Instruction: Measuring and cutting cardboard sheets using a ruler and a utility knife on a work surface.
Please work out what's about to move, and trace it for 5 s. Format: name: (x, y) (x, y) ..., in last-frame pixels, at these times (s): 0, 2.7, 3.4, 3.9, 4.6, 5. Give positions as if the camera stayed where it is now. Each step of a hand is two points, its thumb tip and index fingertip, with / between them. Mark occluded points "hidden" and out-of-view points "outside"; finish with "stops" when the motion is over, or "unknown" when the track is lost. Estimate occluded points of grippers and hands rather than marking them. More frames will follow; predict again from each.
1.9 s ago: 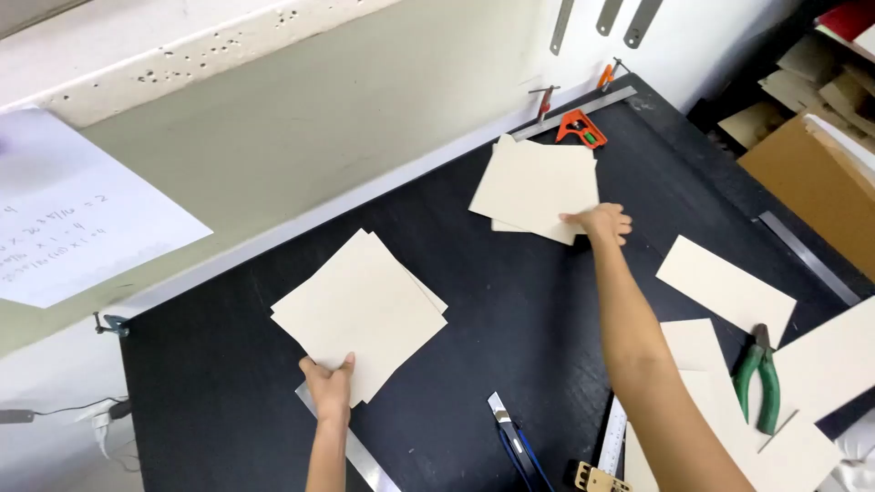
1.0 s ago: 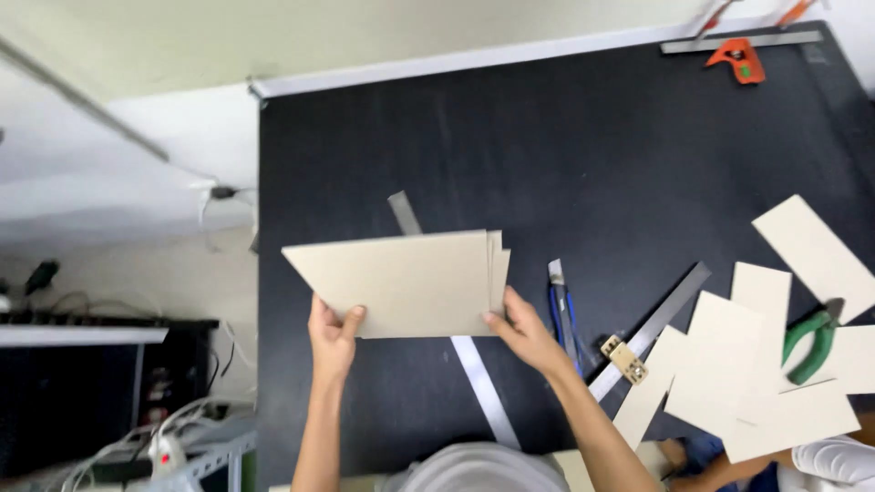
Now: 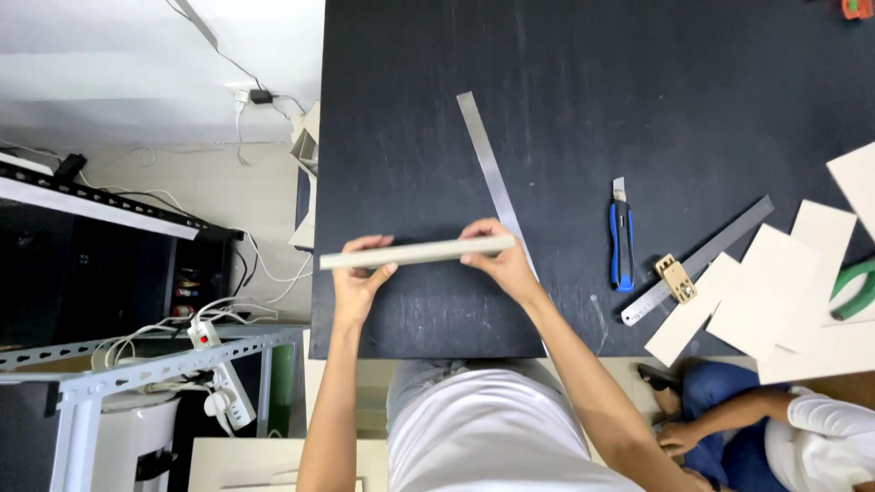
stack of square cardboard sheets: (417, 251) outside stops
bunch of cardboard offcuts: (777, 290) (752, 297) (725, 295) (734, 300) (800, 353) (814, 351)
narrow cardboard offcut: (692, 309) (692, 309) (668, 284) (713, 272) hidden hidden
long cardboard strip: outside outside outside outside (851, 297) (838, 298)
left hand: (399, 264)/(379, 236) (399, 253)/(386, 224) (705, 332)/(717, 297) (719, 291)/(743, 245) (765, 316)/(761, 264) (743, 320)/(743, 285)
right hand: (457, 259)/(464, 233) (698, 295)/(742, 300) (788, 319)/(856, 377) (777, 345)/(784, 345) (833, 356)/(858, 372) (870, 353)/outside

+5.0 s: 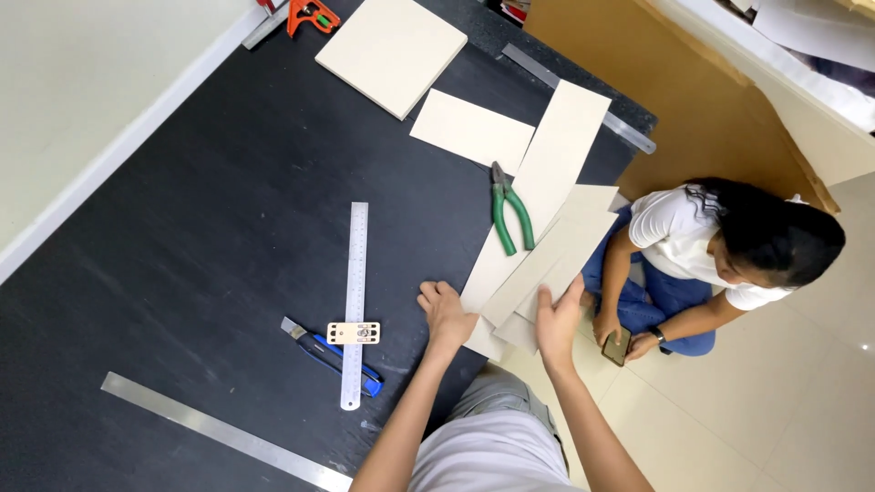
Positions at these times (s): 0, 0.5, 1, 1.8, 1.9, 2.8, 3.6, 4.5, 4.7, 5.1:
bunch of cardboard offcuts: (554, 262) (495, 277) (558, 282) (535, 277) (525, 274) (527, 163) (527, 163) (527, 163) (527, 163) hidden
narrow cardboard offcut: hidden (445, 285) (439, 285) (533, 296) (525, 293) (572, 122) hidden hidden hidden hidden
long cardboard strip: (540, 198) (540, 247) (532, 232) (510, 190) (491, 184) (160, 384) outside outside outside outside
small rectangular cardboard piece: (472, 131) (472, 131) (472, 131) (472, 131) (472, 131) (449, 131) hidden hidden hidden hidden
steel ruler with brass stop: (354, 305) (354, 305) (354, 305) (354, 305) (354, 305) (354, 305) (321, 333) (343, 346) (198, 470) outside
left hand: (475, 318)/(451, 293) (461, 372)/(468, 339) (502, 369)/(494, 321) (514, 335)/(490, 300) (455, 316)/(458, 296) (217, 475)/(202, 467) outside outside outside outside
right hand: (541, 287)/(575, 266) (512, 314)/(519, 268) (562, 309)/(573, 288) (529, 315)/(546, 298) (525, 304)/(540, 289) (498, 153)/(511, 149) (344, 417)/(330, 405) (346, 394)/(364, 361) outside/(237, 486) outside

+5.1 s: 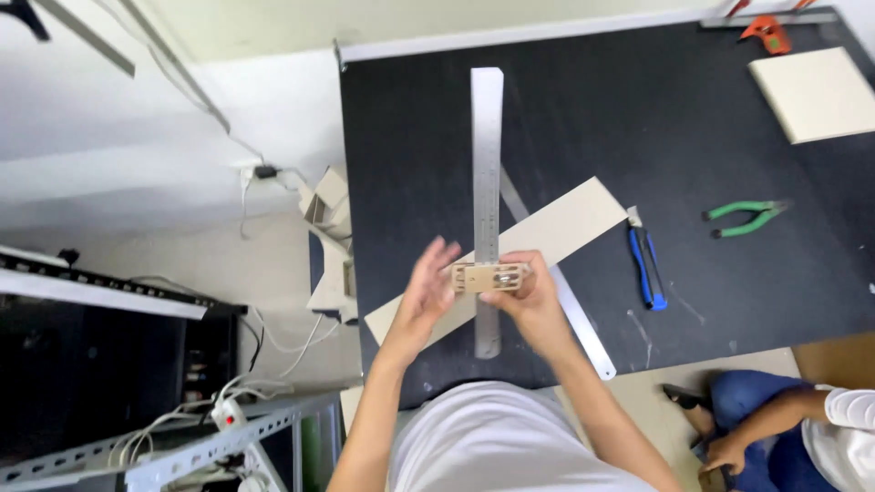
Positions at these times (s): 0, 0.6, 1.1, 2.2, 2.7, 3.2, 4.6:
steel ruler with brass stop: (487, 212) (447, 325) (427, 345) (421, 341) (422, 352) (424, 355) hidden
left hand: (456, 292)/(434, 243) (484, 331)/(475, 297) (486, 356)/(480, 310) (486, 361)/(493, 321) (485, 359)/(485, 322) (481, 378)/(487, 339) (425, 393)/(414, 372)
right hand: (484, 296)/(505, 260) (519, 304)/(531, 290) (513, 319)/(541, 314) (499, 330)/(529, 320) (503, 332)/(533, 317) (503, 351)/(528, 340) (613, 230)/(626, 225)

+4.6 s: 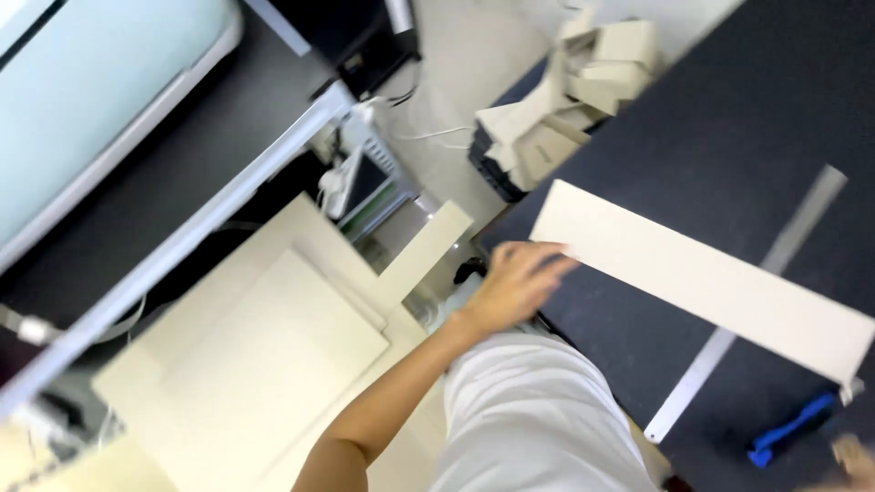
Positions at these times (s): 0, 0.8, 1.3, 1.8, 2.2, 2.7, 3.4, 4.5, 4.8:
long cardboard strip: (704, 280) (669, 269) (713, 276) (782, 316) (711, 295) (729, 290) (718, 284) outside outside
long steel ruler: (745, 303) (745, 303) (745, 303) (793, 196) hidden hidden hidden outside outside
large cardboard sheet: (267, 376) (265, 382) outside (443, 275) (606, 168) (586, 158) (615, 183) (620, 167) (685, 211)
left hand: (551, 287)/(568, 266) (325, 374)/(332, 378) outside (338, 423)/(319, 435) (464, 239)/(457, 228) (482, 139)/(477, 137) (527, 149)/(525, 142) (528, 169)/(525, 165) (599, 281)/(593, 271)
right hand: (819, 369)/(835, 380) (726, 332)/(761, 316) (706, 305)/(754, 252) (782, 318)/(819, 317) (687, 296)/(734, 307) (685, 285)/(732, 302) (691, 288)/(707, 281) outside outside

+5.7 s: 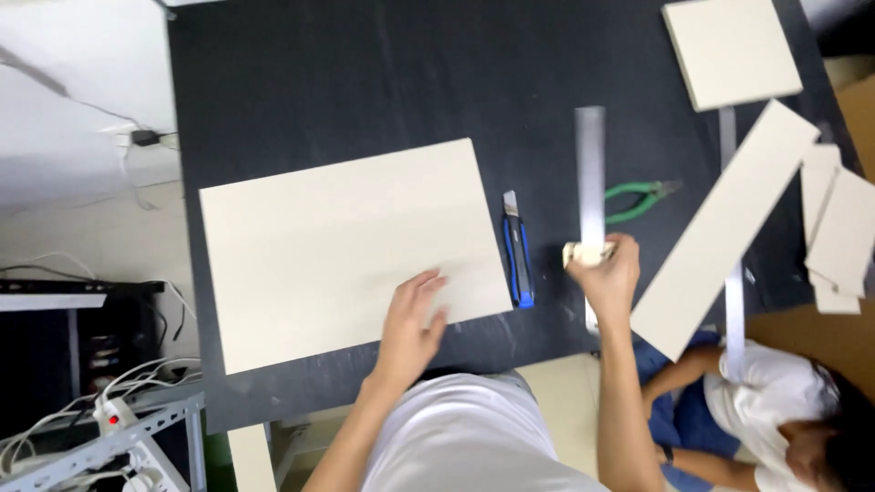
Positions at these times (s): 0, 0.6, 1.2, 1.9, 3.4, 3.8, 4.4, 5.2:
steel ruler with brass stop: (591, 219) (402, 327) (386, 331) (375, 340) stops
left hand: (442, 312)/(447, 278) (460, 335)/(450, 297) (444, 377)/(451, 324) (447, 355)/(449, 306) (459, 364)/(455, 306) stops
right hand: (571, 263)/(607, 240) (469, 293)/(493, 291) (472, 324)/(477, 316) (482, 378)/(486, 268) (488, 364)/(499, 304) stops

